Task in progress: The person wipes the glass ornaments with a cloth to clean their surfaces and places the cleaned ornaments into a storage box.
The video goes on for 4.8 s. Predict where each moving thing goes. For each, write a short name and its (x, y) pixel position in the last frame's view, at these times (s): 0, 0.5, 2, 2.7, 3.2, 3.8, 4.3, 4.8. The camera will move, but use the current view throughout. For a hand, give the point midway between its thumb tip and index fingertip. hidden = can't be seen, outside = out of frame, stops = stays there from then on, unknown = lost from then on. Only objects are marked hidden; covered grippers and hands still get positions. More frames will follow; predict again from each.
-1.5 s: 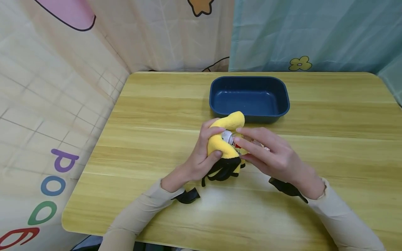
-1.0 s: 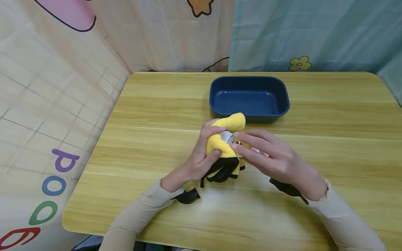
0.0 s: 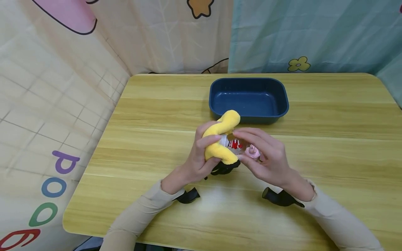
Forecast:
left hand: (220, 147) (223, 151) (220, 147) (219, 142) (216, 135) (220, 145) (226, 152) (227, 154)

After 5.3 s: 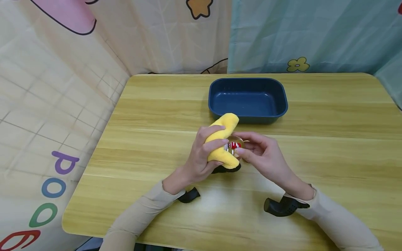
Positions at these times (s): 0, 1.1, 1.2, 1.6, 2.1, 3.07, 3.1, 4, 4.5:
yellow cloth with black trim: (220, 141) (217, 146) (217, 146) stops
white-based snow globe with red figure: (234, 146) (227, 144) (227, 142) (225, 142) (227, 144) (233, 145) stops
left hand: (222, 152) (216, 142) (217, 141) (217, 141) (216, 142) (222, 149) (222, 149) (222, 147) (219, 149)
right hand: (233, 144) (229, 151) (230, 151) (231, 153) (229, 152) (232, 145) (232, 145) (232, 144) (231, 147)

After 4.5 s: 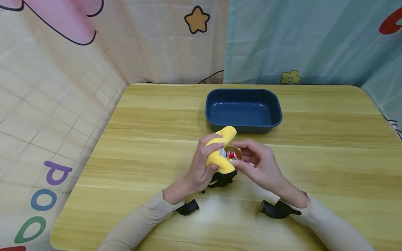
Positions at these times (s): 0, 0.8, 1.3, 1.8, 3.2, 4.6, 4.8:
left hand: (219, 156) (214, 156) (214, 151) (216, 152) (225, 164) (217, 156) (215, 152)
right hand: (230, 155) (229, 165) (227, 164) (228, 163) (232, 155) (234, 162) (231, 166)

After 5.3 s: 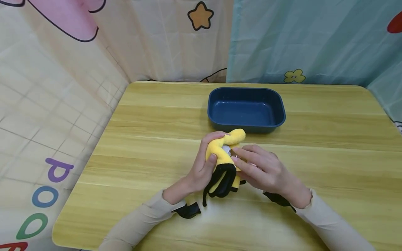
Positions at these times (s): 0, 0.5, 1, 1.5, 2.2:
white-based snow globe with red figure: (229, 153) (233, 153) (238, 148) (255, 130) (264, 111)
left hand: (218, 145) (216, 140) (213, 138) (213, 140) (217, 142)
right hand: (232, 167) (232, 161) (243, 151) (259, 129) (266, 109)

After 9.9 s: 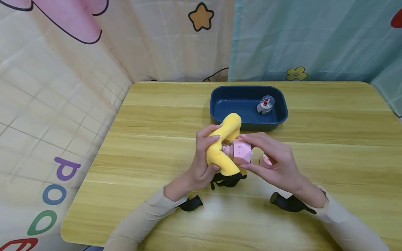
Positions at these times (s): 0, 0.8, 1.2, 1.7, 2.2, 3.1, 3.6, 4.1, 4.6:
left hand: (218, 152) (224, 156) (226, 153) (225, 148) (223, 146) (221, 143) (220, 143) (222, 147) (223, 153)

